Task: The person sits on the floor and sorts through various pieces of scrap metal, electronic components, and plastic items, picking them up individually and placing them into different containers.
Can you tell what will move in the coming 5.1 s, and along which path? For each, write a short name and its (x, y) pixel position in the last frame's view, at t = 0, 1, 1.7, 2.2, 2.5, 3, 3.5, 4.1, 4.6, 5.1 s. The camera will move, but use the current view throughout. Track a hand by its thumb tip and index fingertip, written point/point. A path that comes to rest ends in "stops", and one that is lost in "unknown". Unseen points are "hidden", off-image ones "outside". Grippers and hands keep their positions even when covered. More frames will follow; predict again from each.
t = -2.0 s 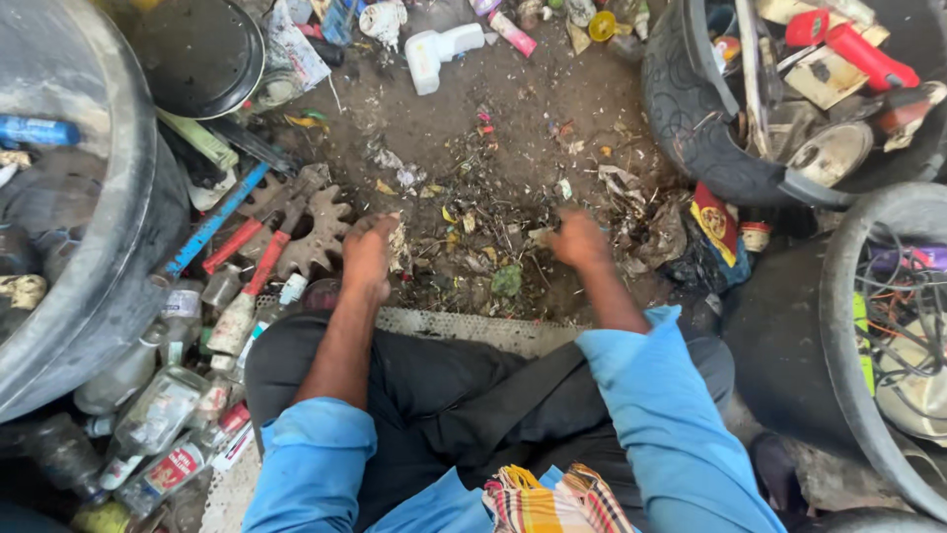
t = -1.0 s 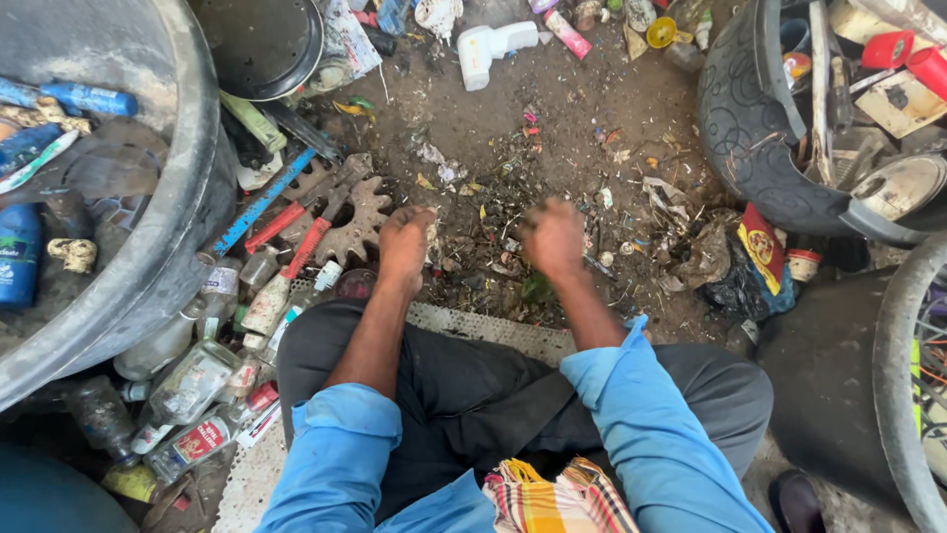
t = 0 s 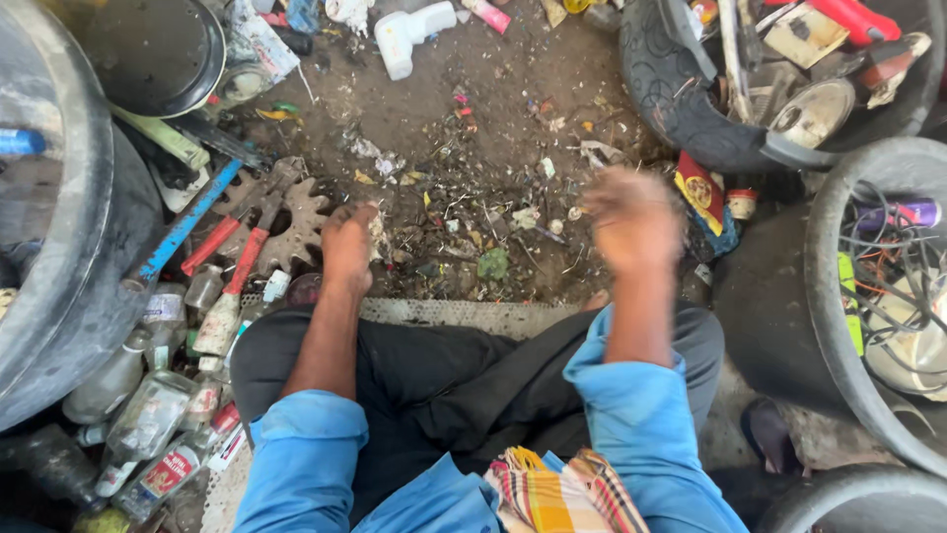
handful of small plastic scraps: (377, 234) (374, 234) (382, 235) (397, 247) (394, 250) (392, 246) (391, 249) (384, 237) (362, 231) (364, 229)
left hand: (371, 209)/(371, 204) (370, 206)/(368, 206) (377, 208)/(376, 209) (379, 202)/(397, 221) (383, 205)/(397, 221) (384, 203)/(393, 218) (384, 203)/(397, 223) (371, 200)/(377, 204) (347, 203)/(354, 200) (348, 197)/(357, 194)
right hand: (622, 185)/(628, 185) (587, 191)/(581, 191) (528, 215)/(541, 214) (446, 200)/(456, 189) (465, 194)/(470, 172) (506, 210)/(508, 197) (484, 234)/(489, 211) (478, 239)/(497, 223) (401, 268)/(393, 251) (412, 289)/(410, 274)

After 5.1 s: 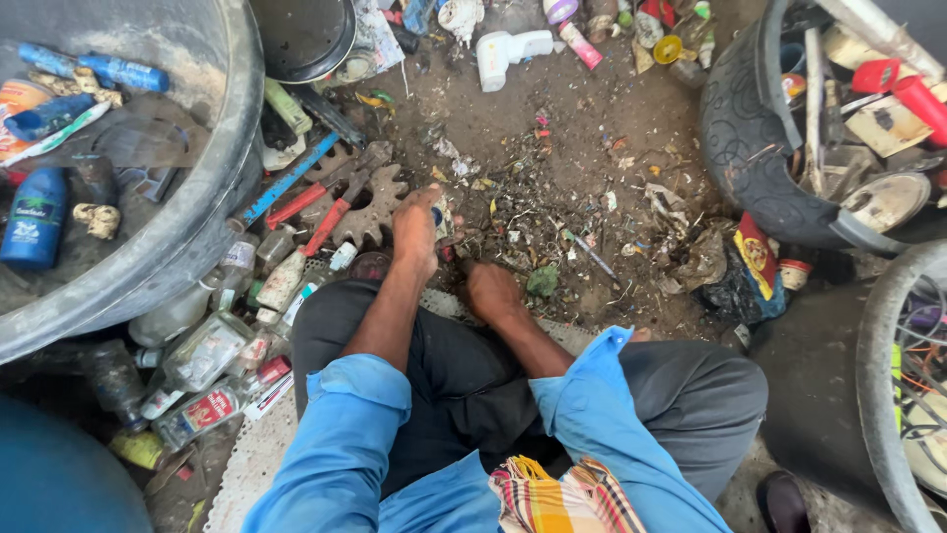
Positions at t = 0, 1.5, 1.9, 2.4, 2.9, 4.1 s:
handful of small plastic scraps: (442, 221) (456, 242) (450, 237) (446, 231) (443, 234) (429, 221)
left hand: (437, 188)/(443, 188) (455, 204)/(461, 217) (451, 198)/(457, 209) (447, 197)/(452, 203) (439, 195)/(446, 198) (425, 193)/(429, 193)
right hand: (467, 288)/(467, 273) (543, 213)/(546, 209) (510, 257)/(507, 249) (556, 230)/(555, 223) (478, 239)/(477, 219) (502, 277)/(487, 260)

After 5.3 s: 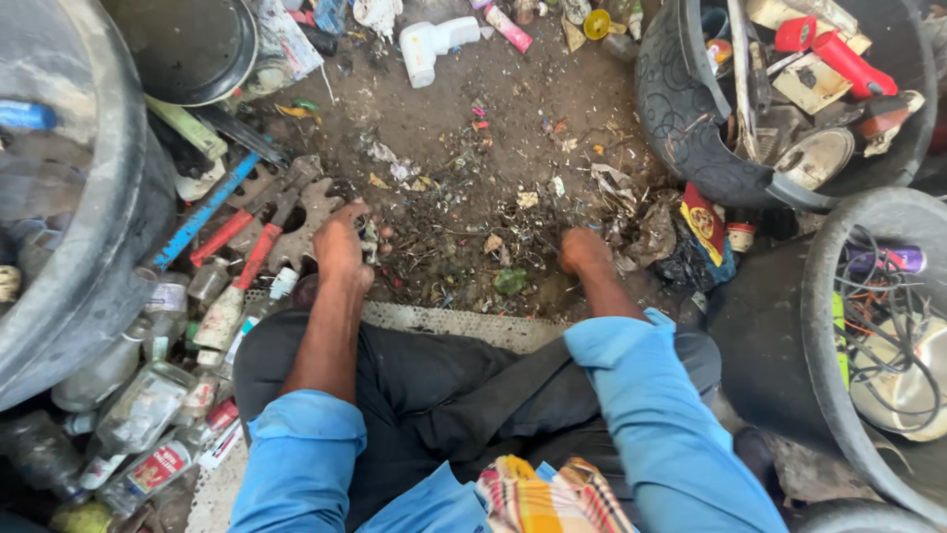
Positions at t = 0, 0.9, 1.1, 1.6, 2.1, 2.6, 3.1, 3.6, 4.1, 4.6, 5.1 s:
handful of small plastic scraps: (367, 238) (370, 244) (372, 244) (388, 254) (394, 257) (388, 254) (391, 249) (312, 228) (306, 226) (322, 225) (326, 226)
thin white pen: hidden (583, 171) (567, 171) (382, 241) (401, 242) (391, 233) (392, 232) (279, 205) (267, 194) (291, 200) (300, 203)
left hand: (358, 204)/(366, 206) (362, 209)/(370, 213) (365, 209)/(371, 211) (391, 214)/(393, 213) (383, 213)/(396, 223) (387, 210)/(395, 218) (383, 206)/(395, 218) (280, 203)/(297, 199) (273, 206)/(285, 201) (286, 201)/(302, 193) (298, 203)/(314, 195)
right hand: (570, 255)/(572, 247) (611, 192)/(609, 183) (594, 190)/(592, 181) (550, 211)/(559, 209) (478, 201)/(476, 191) (533, 193)/(534, 190) (457, 211)/(458, 202) (367, 182)/(372, 162) (450, 283)/(435, 259) (559, 249)/(553, 243) (440, 264)/(428, 243)

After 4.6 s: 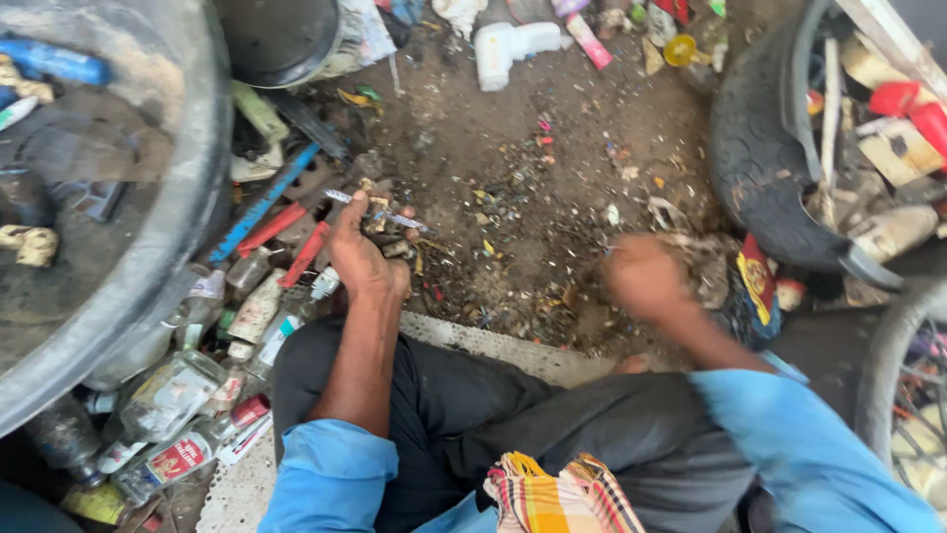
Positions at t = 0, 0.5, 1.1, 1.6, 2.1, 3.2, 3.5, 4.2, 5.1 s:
handful of small plastic scraps: (388, 225) (390, 225) (396, 222) (399, 218) (406, 226) stops
thin white pen: (377, 210) (384, 215) (393, 216) (397, 211) (404, 214) (404, 210) (400, 216) (406, 215) (410, 216)
small peach cap: hidden hidden hidden (528, 170) (528, 170) (528, 170) (528, 170) (531, 179) (554, 217)
left hand: (355, 196)/(372, 189) (366, 198)/(382, 191) (377, 199)/(389, 197) (383, 195)/(394, 191) (389, 198)/(397, 198) (390, 198)/(401, 194) (386, 197)/(398, 198) (393, 197)/(403, 198) (397, 195)/(404, 200)
right hand: (614, 279)/(608, 271) (490, 274)/(481, 252) (564, 183)/(569, 164) (464, 215)/(476, 192) (569, 215)/(571, 198) (623, 214)/(636, 193) (613, 201)/(613, 199) (521, 189)/(526, 178) (536, 183)/(540, 176)

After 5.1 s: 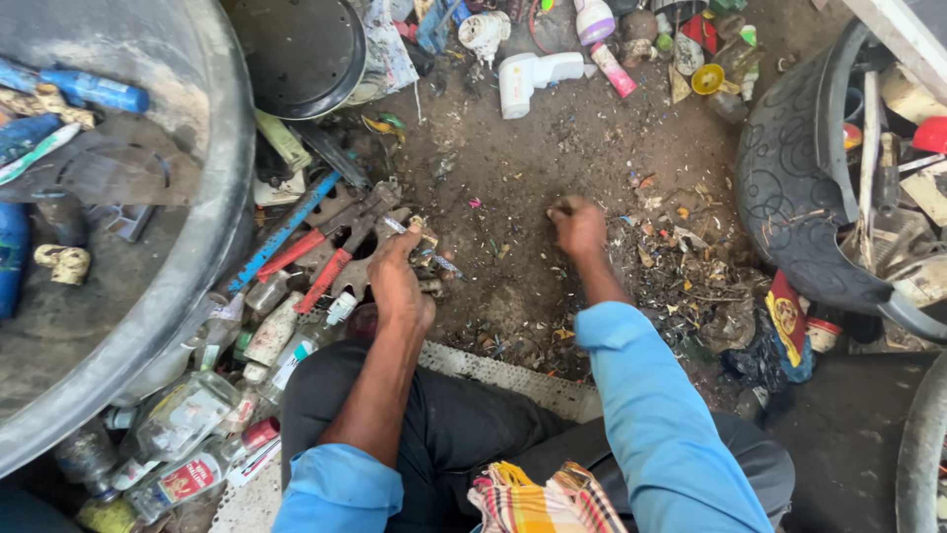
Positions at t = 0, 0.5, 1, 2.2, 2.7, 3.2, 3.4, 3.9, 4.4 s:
handful of small plastic scraps: (425, 258) (423, 256) (421, 281) hidden hidden hidden hidden hidden hidden
small peach cap: (568, 248) (584, 278) hidden hidden hidden hidden hidden hidden hidden
left hand: (411, 227)/(418, 231) (408, 224)/(417, 221) (405, 240)/(412, 241) outside outside (462, 272)/(443, 253) (478, 293)/(464, 287) (481, 304)/(474, 299) (474, 301)/(465, 294)
right hand: (551, 210)/(556, 202) (624, 253)/(593, 258) (842, 388)/(811, 378) (514, 324)/(539, 286) (558, 298)/(620, 260) (511, 319)/(524, 289) (482, 253)/(482, 228) (450, 161)/(443, 154) (248, 360)/(238, 349)

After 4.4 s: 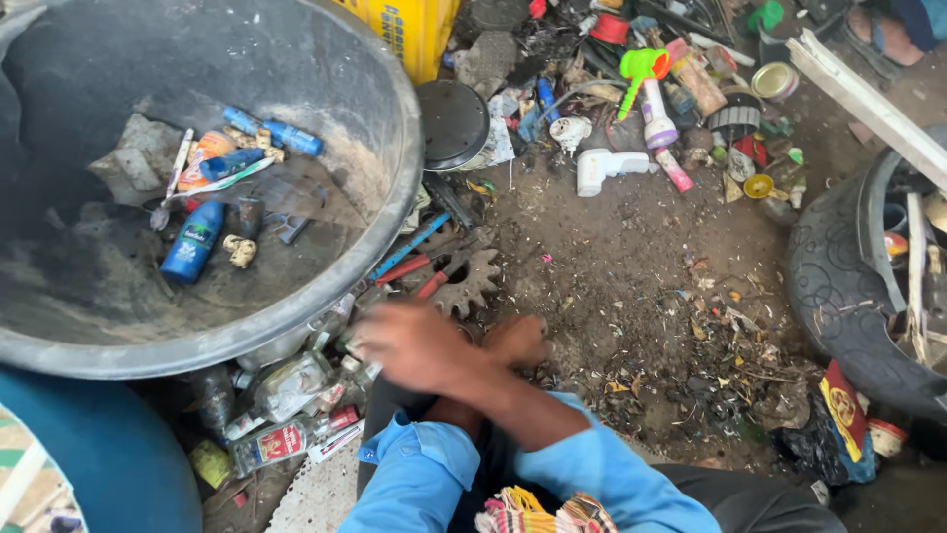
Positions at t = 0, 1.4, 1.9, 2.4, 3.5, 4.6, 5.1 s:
flat grey strip: hidden hidden hidden hidden (574, 208) (502, 82) (504, 78)
crumpled clear plastic piece: (485, 62) (464, 70) hidden hidden (535, 225) stops
left hand: (541, 350)/(531, 344) (555, 341)/(544, 339) (547, 323)/(537, 322) (544, 317)/(534, 317) (546, 244)/(553, 216) (535, 117)/(505, 96) (528, 122)/(502, 101)
right hand: (371, 351)/(367, 340) (492, 87)/(490, 87) unknown

